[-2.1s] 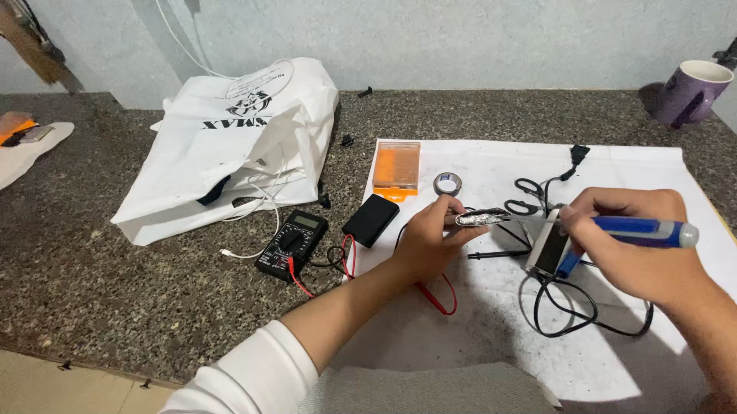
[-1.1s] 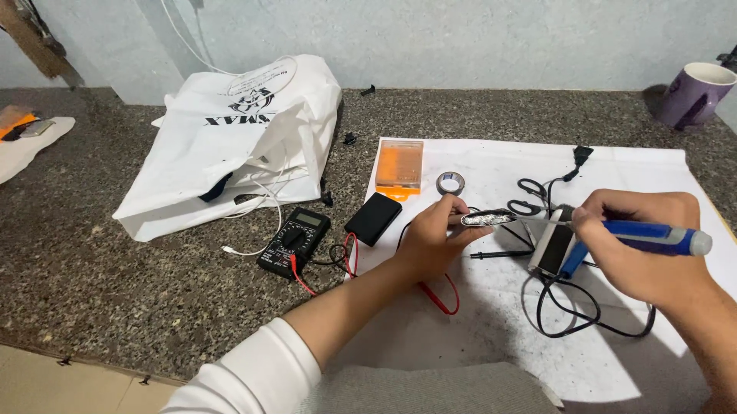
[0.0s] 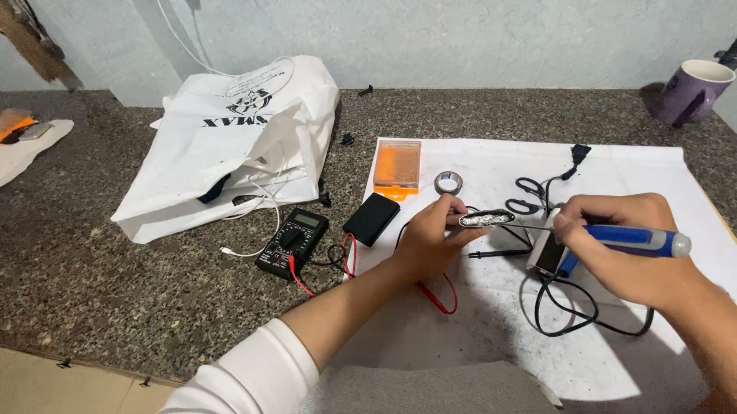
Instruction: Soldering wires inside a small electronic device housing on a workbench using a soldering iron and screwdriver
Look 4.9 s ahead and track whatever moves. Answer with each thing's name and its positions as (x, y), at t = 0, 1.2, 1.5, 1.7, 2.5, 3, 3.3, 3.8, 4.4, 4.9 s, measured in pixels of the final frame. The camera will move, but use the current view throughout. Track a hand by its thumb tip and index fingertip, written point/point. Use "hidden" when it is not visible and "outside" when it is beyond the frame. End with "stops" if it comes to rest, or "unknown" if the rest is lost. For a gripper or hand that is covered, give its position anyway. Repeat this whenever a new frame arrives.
blue and grey screwdriver: (608, 236) (586, 242) (584, 242) (580, 243) (581, 242) (605, 234) (598, 236) (628, 231) (620, 229) (603, 235)
right hand: (561, 219)/(575, 248) (537, 230)/(539, 245) (536, 231)/(535, 247) (530, 236)/(530, 251) (528, 233)/(529, 254) (548, 219)/(550, 247) (545, 221)/(546, 248) (573, 212)/(571, 242) (565, 212)/(570, 249) (549, 217)/(550, 249)

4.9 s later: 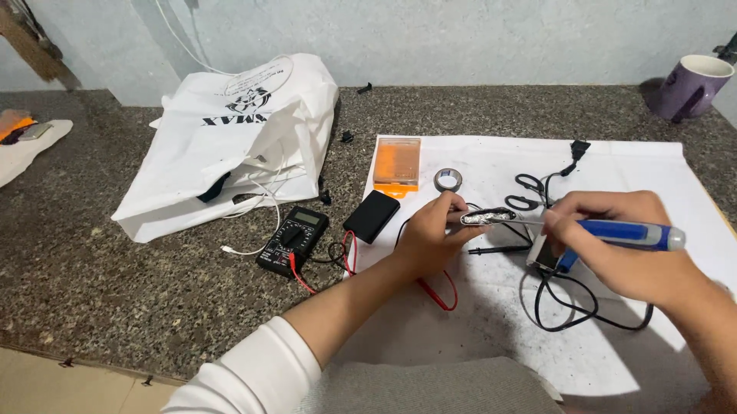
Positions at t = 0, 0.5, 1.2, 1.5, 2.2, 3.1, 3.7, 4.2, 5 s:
small silver device housing: (485, 216) (485, 216) (484, 216) (484, 217) (484, 220) (479, 215) (468, 222) stops
blue and grey screwdriver: (603, 230) (606, 232) (597, 239) (600, 243) (614, 231) (614, 232) (622, 232) (609, 237) (595, 243)
left hand: (485, 229)/(463, 213) (485, 229)/(462, 213) (486, 229)/(462, 214) (488, 230)/(463, 214) (486, 229)/(463, 215) (486, 230)/(463, 223) (440, 226)/(461, 219) (472, 230)/(469, 225) (473, 232)/(475, 215)
right hand: (549, 213)/(550, 245) (551, 213)/(555, 244) (550, 221)/(556, 248) (553, 219)/(563, 247) (562, 211)/(565, 243) (564, 216)/(570, 244) (566, 213)/(567, 240) (551, 221)/(554, 242) (540, 226)/(541, 245)

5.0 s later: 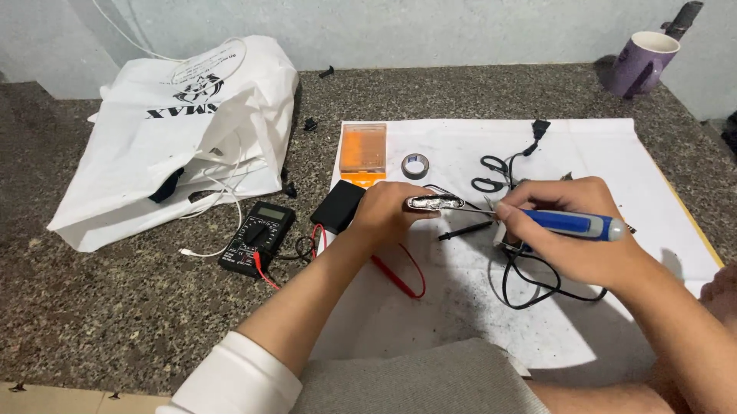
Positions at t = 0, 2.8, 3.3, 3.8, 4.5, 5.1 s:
small silver device housing: (434, 204) (436, 187) (433, 184) (433, 188) (439, 192) (438, 191)
blue and grey screwdriver: (553, 221) hidden hidden (688, 164) (540, 214) (534, 214)
left hand: (439, 215)/(441, 199) (439, 200)/(416, 204) (439, 204)/(403, 206) (442, 202)/(413, 207) (440, 208)/(428, 204) (442, 206)/(434, 197)

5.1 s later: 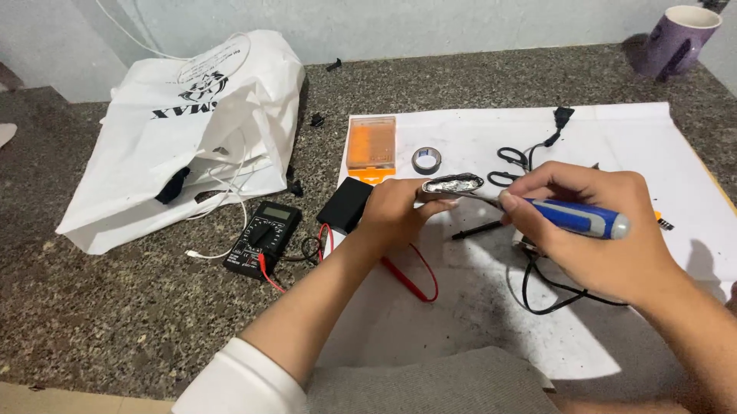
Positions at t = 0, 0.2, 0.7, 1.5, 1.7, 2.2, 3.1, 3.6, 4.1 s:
blue and grey screwdriver: (558, 213) (568, 211) (565, 212) (580, 209) (592, 207) (616, 206) (603, 202) (596, 205) (584, 212)
left hand: (455, 203)/(446, 193) (454, 201)/(427, 202) (453, 202)/(432, 199) (453, 201)/(429, 204) (453, 202)/(431, 200) (453, 202)/(430, 200) (453, 202)/(434, 199) stops
right hand: (508, 201)/(511, 211) (514, 196)/(514, 201) (519, 196)/(521, 203) (530, 191)/(527, 205) (538, 186)/(537, 201) (558, 177)/(553, 200) (554, 176)/(552, 201) (543, 183)/(544, 201) (534, 190)/(533, 202)

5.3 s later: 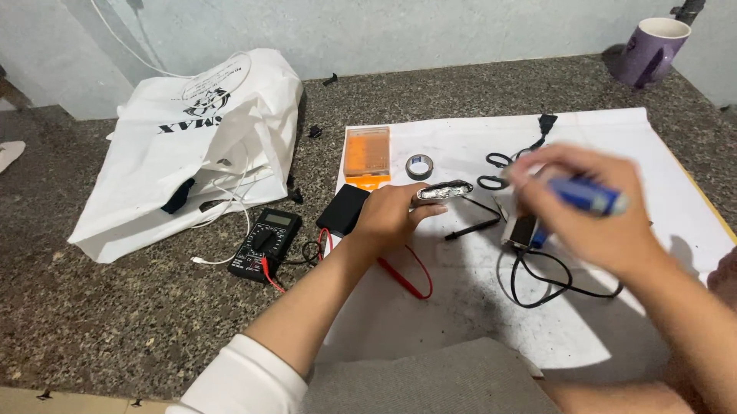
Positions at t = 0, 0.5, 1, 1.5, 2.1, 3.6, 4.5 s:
blue and grey screwdriver: (570, 191) (533, 160) (465, 164) stops
blue soldering iron: (539, 236) (539, 236) (539, 236) (539, 236) (547, 219) (546, 197) (549, 188)
right hand: (516, 173)/(514, 172) (521, 180)/(518, 144) (488, 232)/(478, 216) (479, 240)/(473, 237) (560, 224)/(551, 204) (510, 191)/(489, 189) (513, 176)/(501, 193)

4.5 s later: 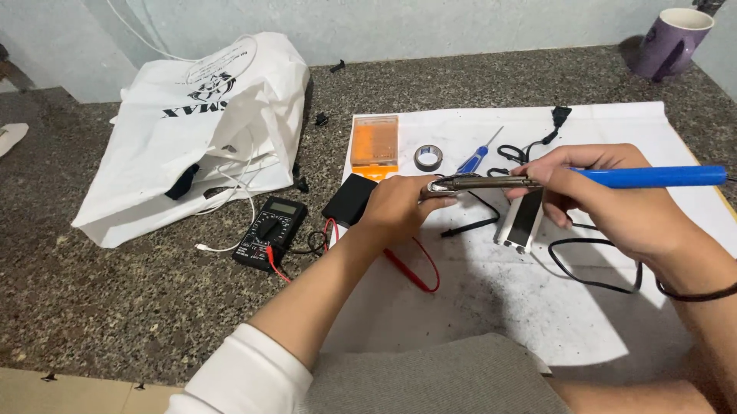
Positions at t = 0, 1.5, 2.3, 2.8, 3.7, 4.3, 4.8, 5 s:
blue soldering iron: (582, 179) (586, 177) (587, 179) (588, 178) stops
right hand: (532, 168)/(518, 185) (538, 168)/(523, 180) (542, 173)/(525, 178) (544, 172)/(530, 176) (541, 178)/(529, 181) (549, 175)/(537, 179) stops

